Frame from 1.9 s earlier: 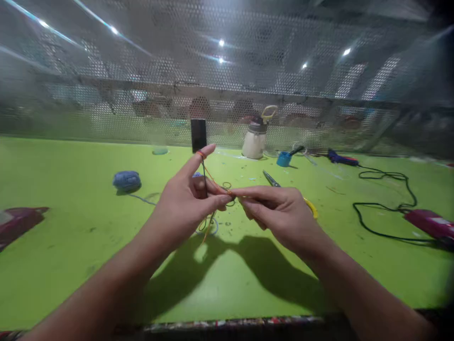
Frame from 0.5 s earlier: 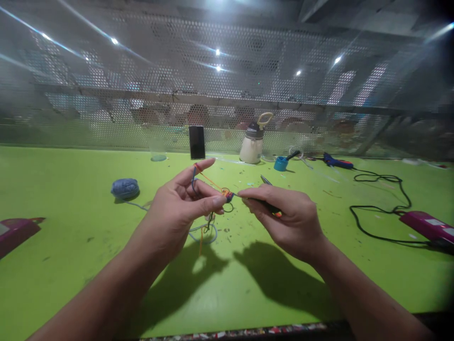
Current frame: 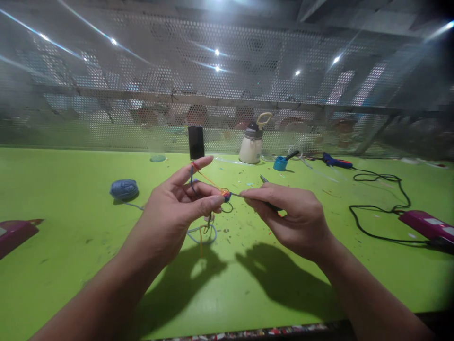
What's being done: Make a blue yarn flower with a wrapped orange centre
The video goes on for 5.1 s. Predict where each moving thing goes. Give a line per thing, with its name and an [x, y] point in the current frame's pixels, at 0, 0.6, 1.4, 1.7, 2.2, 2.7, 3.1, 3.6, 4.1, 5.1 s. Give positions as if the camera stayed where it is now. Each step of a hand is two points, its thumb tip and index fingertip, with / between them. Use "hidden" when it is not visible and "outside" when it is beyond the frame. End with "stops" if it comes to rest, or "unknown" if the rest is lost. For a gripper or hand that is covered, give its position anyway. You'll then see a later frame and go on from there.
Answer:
small orange and blue crochet flower with yarn strands: [226, 195] [225, 196] [226, 196] [229, 197] [233, 202] [231, 205] [230, 202] [230, 198] [227, 200] [227, 206]
green-handled crochet hook: [259, 201] [259, 201] [241, 198] [242, 201] [247, 204] [252, 214] [252, 217] [249, 214] [242, 201] hidden
left hand: [230, 198]/[211, 158] [230, 197]/[211, 158] [230, 199]/[222, 172] [233, 202]/[227, 176] [236, 209]/[227, 169] [234, 211]/[224, 174] [227, 207]/[239, 189] [228, 205]/[226, 184] [226, 204]/[229, 185] [227, 206]/[230, 195]
right hand: [250, 203]/[240, 201] [252, 203]/[240, 203] [244, 205]/[240, 207] [241, 203]/[237, 204] [245, 206]/[230, 195] [242, 209]/[227, 200] [237, 202]/[228, 195] [238, 204]/[229, 190] [242, 207]/[227, 196] [255, 211]/[228, 206]

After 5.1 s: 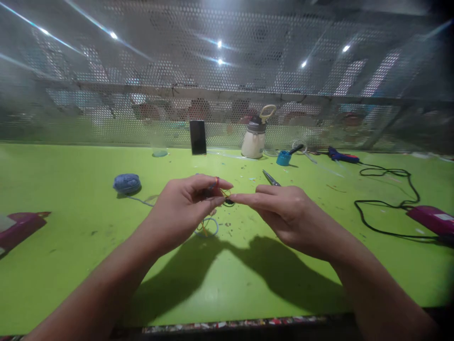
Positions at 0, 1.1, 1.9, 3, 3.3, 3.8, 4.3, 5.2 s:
green-handled crochet hook: hidden [249, 197] [258, 202] [242, 200] [246, 209] [251, 212] [247, 217] [259, 196]
left hand: [228, 199]/[232, 188] [229, 194]/[228, 176] [219, 196]/[210, 193] [227, 190]/[227, 179] [234, 201]/[228, 173] [234, 201]/[227, 165] [228, 198]/[236, 173] [232, 196]/[225, 166]
right hand: [256, 204]/[229, 200] [237, 201]/[225, 192] [245, 205]/[222, 193] [238, 205]/[223, 196] [237, 204]/[223, 197] [237, 203]/[226, 196] [231, 200]/[224, 197] [250, 197]/[239, 195]

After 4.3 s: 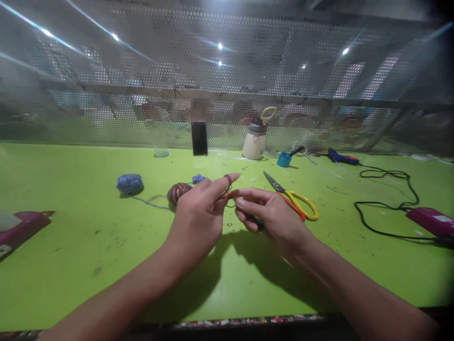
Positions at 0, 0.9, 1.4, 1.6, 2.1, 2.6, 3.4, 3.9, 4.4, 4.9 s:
small orange and blue crochet flower with yarn strands: [228, 195] [230, 190] [229, 192] [229, 192] [228, 193] [228, 193] [231, 192] [235, 200] [236, 190] [235, 191]
green-handled crochet hook: [250, 217] [261, 196] [263, 197] [263, 197] [261, 198] [260, 199] [251, 208] [248, 198] [252, 207] [256, 207]
left hand: [230, 198]/[239, 174] [235, 196]/[228, 167] [233, 197]/[229, 171] [233, 197]/[230, 171] [232, 197]/[229, 169] [231, 197]/[230, 178] [236, 194]/[233, 175] [241, 208]/[247, 183] [238, 196]/[226, 179] [236, 201]/[212, 159]
right hand: [234, 200]/[227, 197] [253, 197]/[242, 195] [255, 197]/[245, 197] [255, 198]/[246, 197] [255, 199]/[245, 200] [249, 201]/[242, 201] [240, 197]/[230, 182] [245, 204]/[230, 197] [242, 193]/[233, 178] [244, 195]/[232, 181]

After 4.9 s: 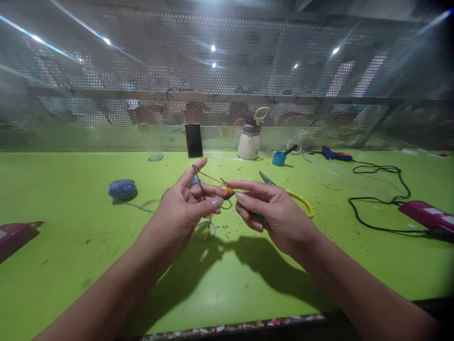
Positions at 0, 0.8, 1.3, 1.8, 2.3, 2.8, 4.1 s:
green-handled crochet hook: [248, 209] [248, 211] [247, 212] [247, 210] [247, 210] [248, 210] [240, 200]
left hand: [228, 203]/[205, 162] [228, 202]/[209, 168] [224, 200]/[209, 169] [223, 198]/[209, 168] [225, 198]/[208, 166] [224, 199]/[211, 169] [229, 206]/[213, 171]

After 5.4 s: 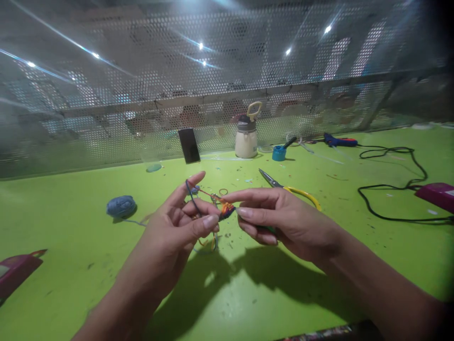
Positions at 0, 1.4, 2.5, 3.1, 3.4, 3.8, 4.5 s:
green-handled crochet hook: [252, 220] [251, 221] [250, 220] [250, 221] [251, 222] [251, 223] [234, 211]

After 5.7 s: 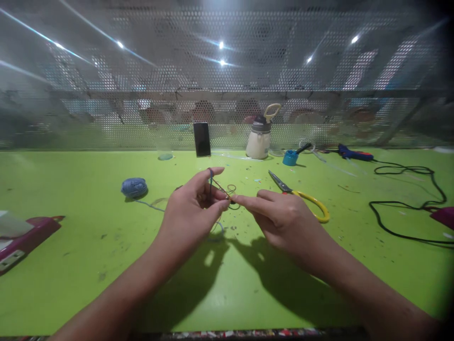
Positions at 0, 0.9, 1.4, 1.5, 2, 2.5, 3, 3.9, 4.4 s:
green-handled crochet hook: hidden [262, 206] [265, 209] [265, 209] [263, 204] [250, 202] [257, 219] [250, 216] [251, 220]
left hand: [232, 200]/[224, 169] [232, 201]/[220, 168] [230, 197]/[223, 167] [230, 196]/[224, 167] [229, 200]/[231, 183] [236, 199]/[232, 184] [236, 208]/[241, 212] [239, 199]/[229, 165] [232, 202]/[247, 179]
right hand: [256, 208]/[230, 198] [247, 205]/[230, 195] [252, 208]/[226, 197] [252, 208]/[227, 196] [249, 205]/[229, 194] [245, 206]/[230, 197] [238, 211]/[230, 206] [240, 201]/[234, 195] [238, 201]/[233, 196]

